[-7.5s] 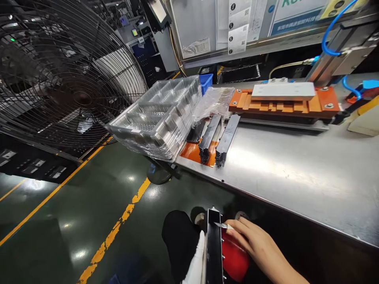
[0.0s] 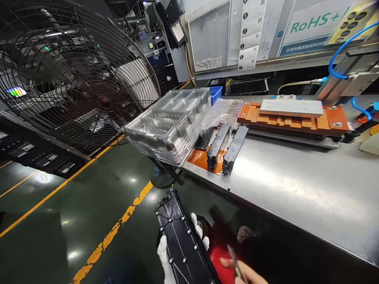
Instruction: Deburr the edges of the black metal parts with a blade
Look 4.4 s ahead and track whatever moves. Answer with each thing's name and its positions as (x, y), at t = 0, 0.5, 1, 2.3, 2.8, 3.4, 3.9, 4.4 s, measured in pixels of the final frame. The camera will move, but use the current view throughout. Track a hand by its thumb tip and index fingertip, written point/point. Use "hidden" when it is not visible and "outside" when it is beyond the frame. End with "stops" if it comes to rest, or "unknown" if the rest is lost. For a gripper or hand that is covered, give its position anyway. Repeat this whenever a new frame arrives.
black metal housing: (185, 242) (210, 254) (216, 263) hidden (207, 253) (209, 252) (197, 240) (195, 241)
deburring blade knife: hidden (248, 239) (246, 245) (246, 236) (244, 240) (241, 246) (235, 247) (236, 260)
left hand: (165, 236)/(185, 219) (205, 253)/(197, 235) (204, 254)/(200, 242) unknown

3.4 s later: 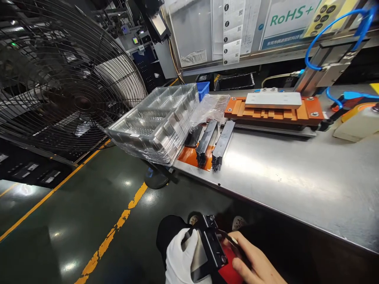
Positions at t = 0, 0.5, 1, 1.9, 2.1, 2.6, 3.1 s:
black metal housing: (202, 249) (190, 239) (188, 240) (191, 245) (194, 246) (196, 246) (192, 242)
deburring blade knife: (232, 241) (227, 242) (229, 254) (244, 243) (244, 240) (240, 248) (235, 254)
left hand: (194, 255)/(194, 232) (186, 249)/(188, 219) (184, 244)/(197, 218) (189, 251)/(201, 223) (191, 257)/(205, 226) (191, 259)/(206, 227) (190, 250)/(202, 221)
right hand: (230, 257)/(225, 256) (230, 246)/(233, 268) (224, 249)/(224, 266) (244, 248)/(231, 233) (245, 245)/(230, 233) (242, 251)/(234, 249) (230, 251)/(231, 272)

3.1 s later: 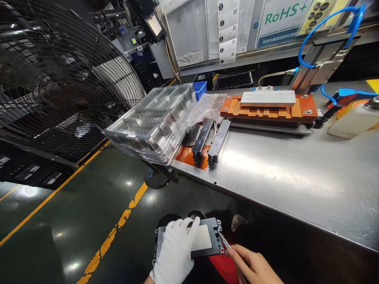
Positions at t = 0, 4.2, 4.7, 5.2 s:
deburring blade knife: (230, 250) (223, 237) (221, 243) (220, 239)
right hand: (224, 247)/(226, 268) (212, 248)/(219, 240) (220, 241)/(219, 249) (221, 243)/(217, 250)

